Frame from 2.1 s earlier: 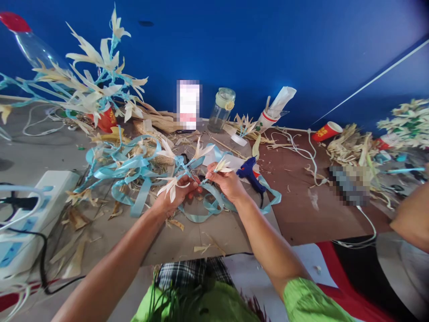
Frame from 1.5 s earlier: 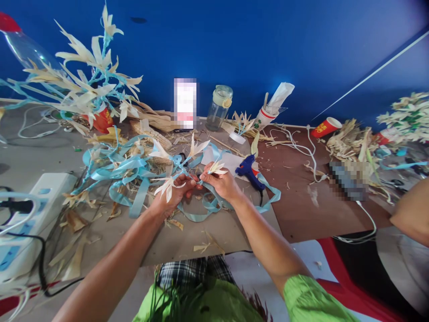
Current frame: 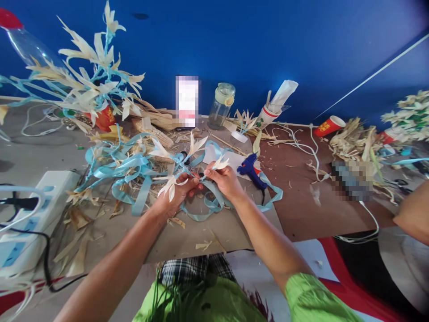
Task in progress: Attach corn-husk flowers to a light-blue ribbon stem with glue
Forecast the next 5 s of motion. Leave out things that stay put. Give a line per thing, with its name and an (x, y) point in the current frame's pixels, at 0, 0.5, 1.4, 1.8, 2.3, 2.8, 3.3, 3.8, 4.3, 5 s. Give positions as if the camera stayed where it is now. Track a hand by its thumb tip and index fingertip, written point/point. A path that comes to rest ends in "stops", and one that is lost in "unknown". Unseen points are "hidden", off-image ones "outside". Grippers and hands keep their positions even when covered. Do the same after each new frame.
left hand: (200, 179)/(198, 181) (204, 181)/(200, 178) (206, 184)/(201, 189) (205, 187)/(200, 190) (202, 183)/(198, 186) (203, 180)/(194, 178) (199, 179)/(195, 177) (203, 186)/(202, 180) (205, 189)/(203, 188) (203, 183)/(198, 182)
right hand: (206, 170)/(209, 176) (205, 167)/(211, 177) (202, 172)/(205, 181) (204, 183)/(204, 184) (205, 177)/(204, 179) (202, 178)/(206, 178) (207, 181)/(208, 181) (214, 183)/(214, 182) (213, 185)/(212, 182) (202, 178)/(208, 178)

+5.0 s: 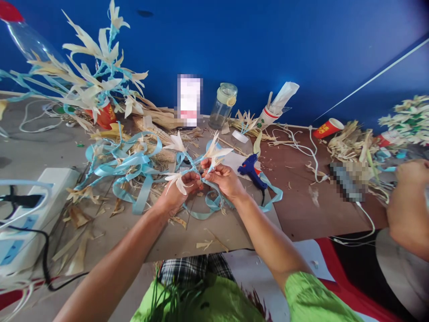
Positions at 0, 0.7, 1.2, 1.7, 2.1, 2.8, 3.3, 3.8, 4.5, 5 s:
corn-husk flower sprig with light-blue stem: (194, 165) (193, 165) (192, 166) (192, 166) (193, 165) (186, 163) (188, 164) (188, 161) (186, 166) (180, 163)
long light-blue ribbon: (214, 203) (214, 203) (214, 204) (214, 202) (218, 199) (230, 205) (227, 194) (229, 202) (217, 215) (216, 214)
left hand: (204, 182)/(200, 181) (206, 180)/(199, 181) (201, 180)/(197, 182) (198, 182)/(192, 185) (201, 183)/(196, 184) (197, 179)/(190, 179) (198, 180)/(190, 183) (196, 179)/(191, 182) (196, 183)/(190, 182) (191, 177)/(186, 179)
right hand: (204, 177)/(210, 177) (200, 176)/(205, 177) (199, 175)/(203, 177) (202, 182)/(202, 181) (208, 176)/(209, 176) (246, 152)/(239, 158) (255, 179)/(260, 168) (249, 171)/(246, 169) (204, 173)/(201, 172) (225, 181)/(219, 168)

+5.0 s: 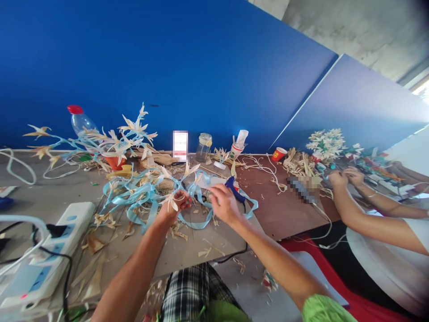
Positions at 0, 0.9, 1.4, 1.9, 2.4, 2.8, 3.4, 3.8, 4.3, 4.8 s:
dark blue hot glue gun: (232, 187) (235, 185) (237, 184) (211, 194) stops
right hand: (214, 194)/(209, 186) (238, 192)/(237, 187) (230, 188)/(225, 183) (205, 200)/(204, 201) (204, 203)/(205, 207) (205, 201)/(207, 207) stops

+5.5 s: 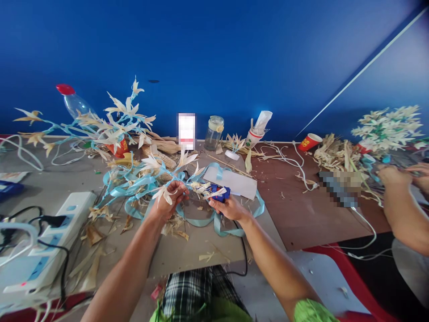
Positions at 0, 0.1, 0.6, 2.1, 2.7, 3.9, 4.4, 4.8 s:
corn-husk flower sprig with light-blue stem: (178, 176) (177, 175) (177, 176) (176, 178) (180, 179) (183, 182) (188, 188) (191, 189)
dark blue hot glue gun: (219, 192) (217, 194) (219, 193) (230, 185) (226, 180) stops
right hand: (209, 202)/(214, 208) (208, 203)/(212, 207) (209, 202)/(213, 207) (221, 187)/(221, 191) (225, 188)/(229, 182) (196, 191)/(193, 191) (199, 199)/(194, 195) (199, 200)/(197, 198)

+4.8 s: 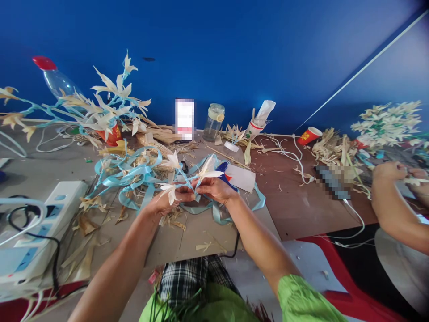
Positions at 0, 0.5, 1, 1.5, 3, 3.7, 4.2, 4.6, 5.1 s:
corn-husk flower sprig with light-blue stem: (188, 180) (192, 179) (197, 175) (198, 176) (204, 173) (203, 173) (199, 172) (199, 170) (203, 170)
left hand: (194, 197)/(191, 192) (193, 198)/(191, 194) (195, 194)/(193, 193) (197, 192)/(196, 190) (196, 188)/(197, 189) (198, 189)/(196, 188) (200, 185)/(197, 188) (197, 183)/(198, 185) (197, 183)/(194, 183)
right hand: (197, 191)/(194, 190) (196, 190)/(194, 189) (196, 188)/(194, 187) (196, 186)/(196, 186) (202, 183)/(201, 181) (199, 181)/(198, 181) (195, 180)/(194, 181) (196, 179)/(195, 178) (199, 177)/(197, 177)

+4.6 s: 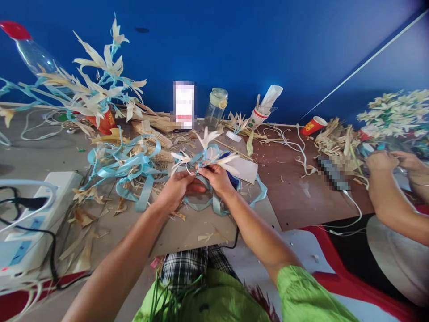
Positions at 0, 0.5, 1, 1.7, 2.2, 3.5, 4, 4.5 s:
corn-husk flower sprig with light-blue stem: (200, 160) (204, 160) (199, 159) (200, 162) (201, 156) (192, 160) (191, 161) (191, 163)

